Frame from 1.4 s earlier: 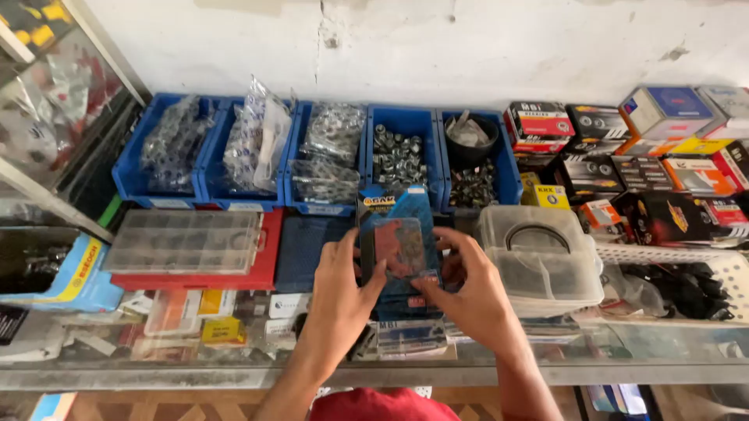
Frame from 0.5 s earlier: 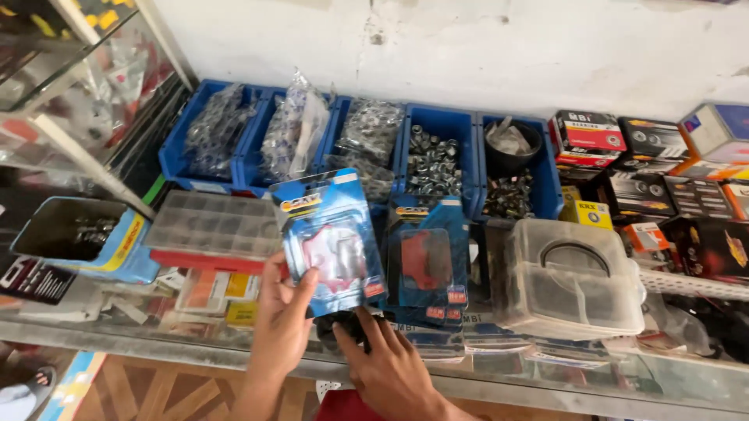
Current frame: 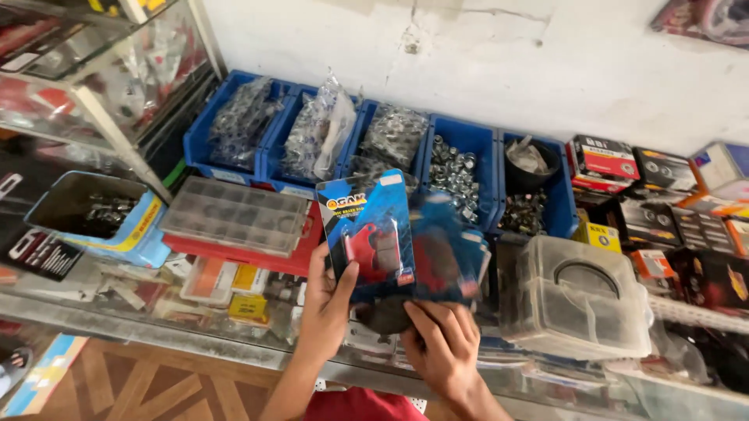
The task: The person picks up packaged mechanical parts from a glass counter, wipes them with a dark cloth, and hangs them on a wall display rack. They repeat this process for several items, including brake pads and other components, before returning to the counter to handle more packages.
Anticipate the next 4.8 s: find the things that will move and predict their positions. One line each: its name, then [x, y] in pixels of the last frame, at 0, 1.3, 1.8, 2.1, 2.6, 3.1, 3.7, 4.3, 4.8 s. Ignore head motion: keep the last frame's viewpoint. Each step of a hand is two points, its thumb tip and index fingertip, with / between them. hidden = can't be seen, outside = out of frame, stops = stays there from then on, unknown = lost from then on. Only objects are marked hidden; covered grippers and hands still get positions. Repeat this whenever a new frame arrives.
blue OSAK brake pad package: [369, 237] [405, 246] [348, 231] [293, 257] [317, 265] [317, 267] [296, 277] [291, 282] [285, 279]
blue OSAK brake pad package: [445, 255] [445, 255] [445, 255] [445, 255] [445, 255] [445, 255] [445, 255] [445, 255] [336, 308]
dark wiping cloth: [389, 316] [418, 300] [389, 303] [408, 296] [384, 303] [396, 303] [430, 355] [401, 319] hidden
stack of blue brake pad packages: [456, 267] [456, 267] [456, 267] [456, 267] [456, 267] [456, 267] [395, 295] [371, 280] [362, 280]
left hand: [355, 269]/[351, 241] [392, 276]/[384, 255] [333, 261]/[328, 241] [284, 290]/[274, 265] [300, 295]/[293, 274] [304, 297]/[300, 279] [283, 309]/[282, 287] [282, 312]/[272, 296] [275, 311]/[264, 294]
right hand: [413, 323]/[409, 304] [422, 311]/[423, 286] [412, 313]/[413, 290] [427, 314]/[428, 287] [401, 315]/[397, 289] [416, 316]/[413, 288] [410, 361]/[427, 357] [387, 328]/[408, 281] [356, 325]/[381, 297]

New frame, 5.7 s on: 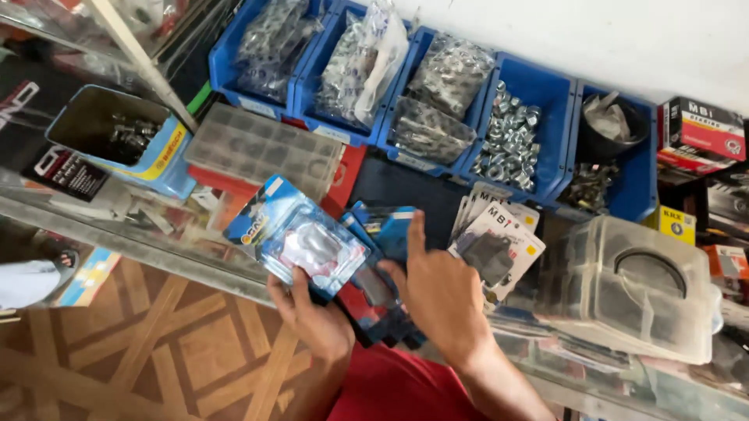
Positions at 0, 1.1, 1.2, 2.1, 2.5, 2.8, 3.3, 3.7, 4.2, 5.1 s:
blue OSAK brake pad package: [298, 237] [283, 277] [280, 287] [283, 290] [280, 283] [261, 269] [263, 241] [391, 220] [387, 207] [426, 271]
blue OSAK brake pad package: [372, 290] [370, 315] [374, 321] [397, 293] [397, 293] [390, 293] [390, 294] [386, 311] stops
dark wiping cloth: hidden hidden hidden [483, 278] [508, 272] [425, 302] [433, 306] [454, 249] [391, 221] [454, 229]
stack of blue brake pad packages: [384, 251] [361, 267] [357, 268] [336, 301] stops
white MBI brake pad package: [496, 251] [496, 251] [496, 251] [494, 271] [499, 257] [509, 252] stops
left hand: [296, 279]/[284, 264] [293, 315]/[287, 299] [292, 322]/[283, 307] [310, 323]/[281, 310] [311, 314]/[281, 300] [293, 301]/[257, 289] [280, 284]/[266, 269] [373, 250]/[367, 222] [355, 235]/[365, 207] [395, 290]/[417, 258]
right hand: [385, 268]/[423, 214] [365, 264]/[372, 224] [362, 268]/[367, 230] [452, 318]/[461, 263] [491, 308]/[488, 263] [407, 360]/[416, 296] [415, 357]/[414, 296] [453, 281]/[463, 229] [375, 301]/[377, 244] [445, 253]/[448, 229]

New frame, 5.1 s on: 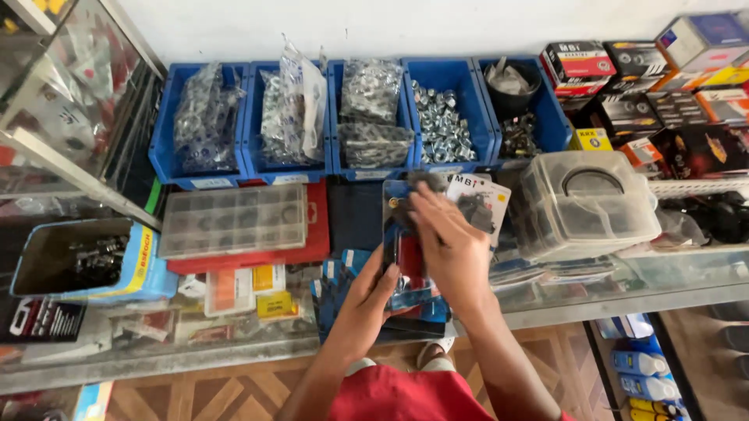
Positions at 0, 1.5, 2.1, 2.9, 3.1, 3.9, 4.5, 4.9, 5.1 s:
blue OSAK brake pad package: [412, 243] [525, 245] [495, 255] [461, 259] [432, 259] [458, 252] outside outside outside
dark wiping cloth: [419, 196] [547, 218] [542, 234] [481, 253] [488, 264] [581, 283] outside outside hidden
left hand: [393, 269]/[400, 237] [522, 293]/[516, 266] [498, 294]/[475, 252] [470, 362]/[451, 270] [417, 286]/[437, 277] [513, 292]/[445, 226] outside outside outside
right hand: [420, 219]/[414, 198] [551, 279]/[552, 234] [576, 263]/[567, 231] [499, 384]/[465, 267] [485, 348]/[480, 256] [613, 302]/[583, 289] outside outside unknown

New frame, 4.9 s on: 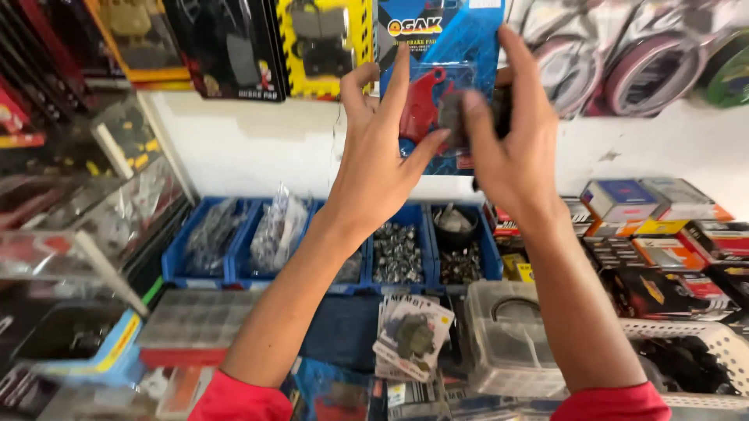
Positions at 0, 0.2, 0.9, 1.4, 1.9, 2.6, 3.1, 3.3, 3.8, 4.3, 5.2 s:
blue OSAK brake pad package: [439, 82] [443, 70] [438, 48] outside outside [423, 63] hidden hidden hidden hidden hidden
blue OSAK brake pad package: [334, 394] [334, 394] [334, 394] [334, 394] [334, 394] [334, 394] [334, 394] [334, 394] [334, 394] [303, 385] [300, 385]
dark wiping cloth: [486, 115] hidden hidden hidden hidden [456, 165] [451, 194] [398, 198] [334, 363] [320, 378] [296, 414]
left hand: [443, 136]/[408, 55] [430, 110]/[412, 34] [423, 78]/[407, 5] [431, 43]/outside [428, 23]/outside [439, 179]/[444, 149] [356, 193]/[351, 186] [376, 181]/[373, 182] outside outside [294, 401]/[297, 387]
right hand: [477, 100]/[503, 33] [453, 102]/[491, 27] [463, 72]/[485, 0] [451, 51]/outside [437, 27]/outside [439, 172]/[455, 167] [427, 178]/[439, 177] [386, 194]/[390, 193] [314, 396]/[325, 350] outside/[314, 363] outside/[288, 399]

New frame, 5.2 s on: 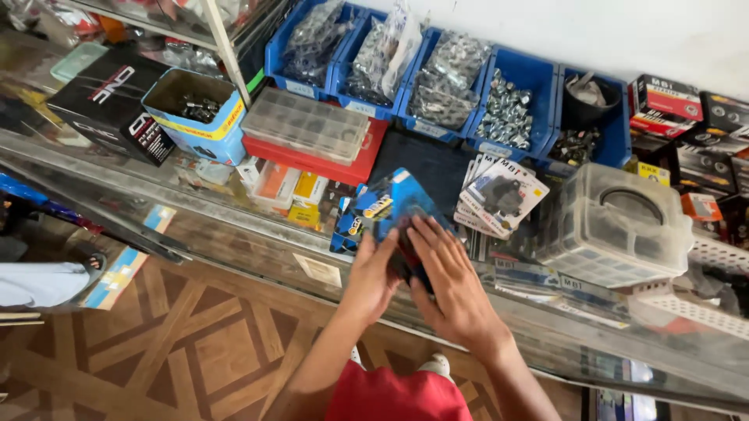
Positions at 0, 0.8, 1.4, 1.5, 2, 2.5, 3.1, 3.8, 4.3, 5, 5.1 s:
blue OSAK brake pad package: [404, 222] [481, 260] [521, 271] [510, 270] [458, 270] [442, 231] [439, 236] [471, 258] [443, 243] [490, 256] [489, 247]
dark wiping cloth: [412, 243] [504, 269] [513, 251] [519, 229] [465, 228] [419, 246] [455, 257] [478, 249] [442, 252] [520, 267] [514, 253]
left hand: [389, 235]/[389, 225] [486, 283]/[489, 263] [546, 304]/[539, 277] [528, 305]/[524, 283] [463, 285]/[468, 265] [376, 247]/[429, 234] [452, 264]/[450, 233] [486, 290]/[485, 272] [453, 299]/[450, 238] [496, 274]/[466, 218] [519, 286]/[473, 220]
right hand: [411, 280]/[408, 228] [546, 310]/[537, 276] [568, 275]/[568, 254] [571, 240]/[581, 225] [486, 233]/[494, 216] [440, 303]/[428, 282] [508, 289]/[507, 276] [524, 262]/[523, 251] [479, 284]/[484, 268] [516, 289]/[521, 268] [519, 289]/[520, 263]

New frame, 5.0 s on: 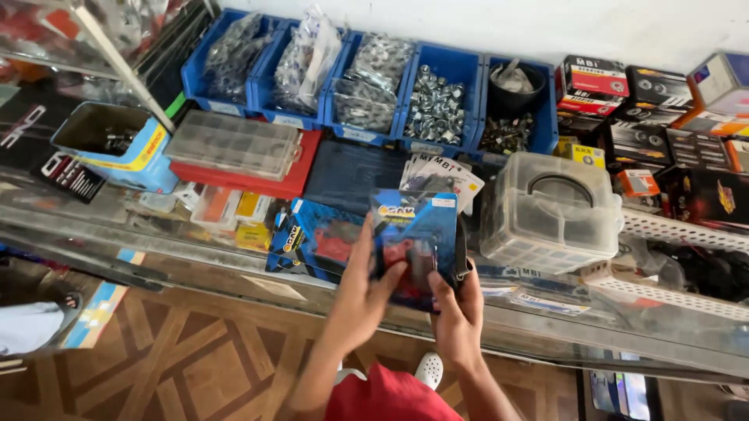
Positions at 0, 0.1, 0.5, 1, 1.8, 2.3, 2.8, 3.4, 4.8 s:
blue OSAK brake pad package: [414, 249] [410, 241] [387, 259] [357, 242] [293, 231] [273, 222] [286, 222] outside outside
dark wiping cloth: [460, 255] [450, 241] [383, 227] [353, 242] [428, 268] [433, 269] [433, 269] [433, 269] hidden
left hand: [403, 269]/[373, 216] [419, 279]/[376, 217] [374, 266]/[399, 251] [304, 240]/[377, 209] [265, 220]/[311, 200] [240, 211]/[299, 193] [266, 225]/[309, 194] [509, 28]/outside outside
right hand: [435, 280]/[441, 258] [435, 280]/[435, 254] [383, 282]/[394, 225] [347, 337]/[342, 261] [419, 288]/[401, 267] [405, 367]/[405, 374] unknown

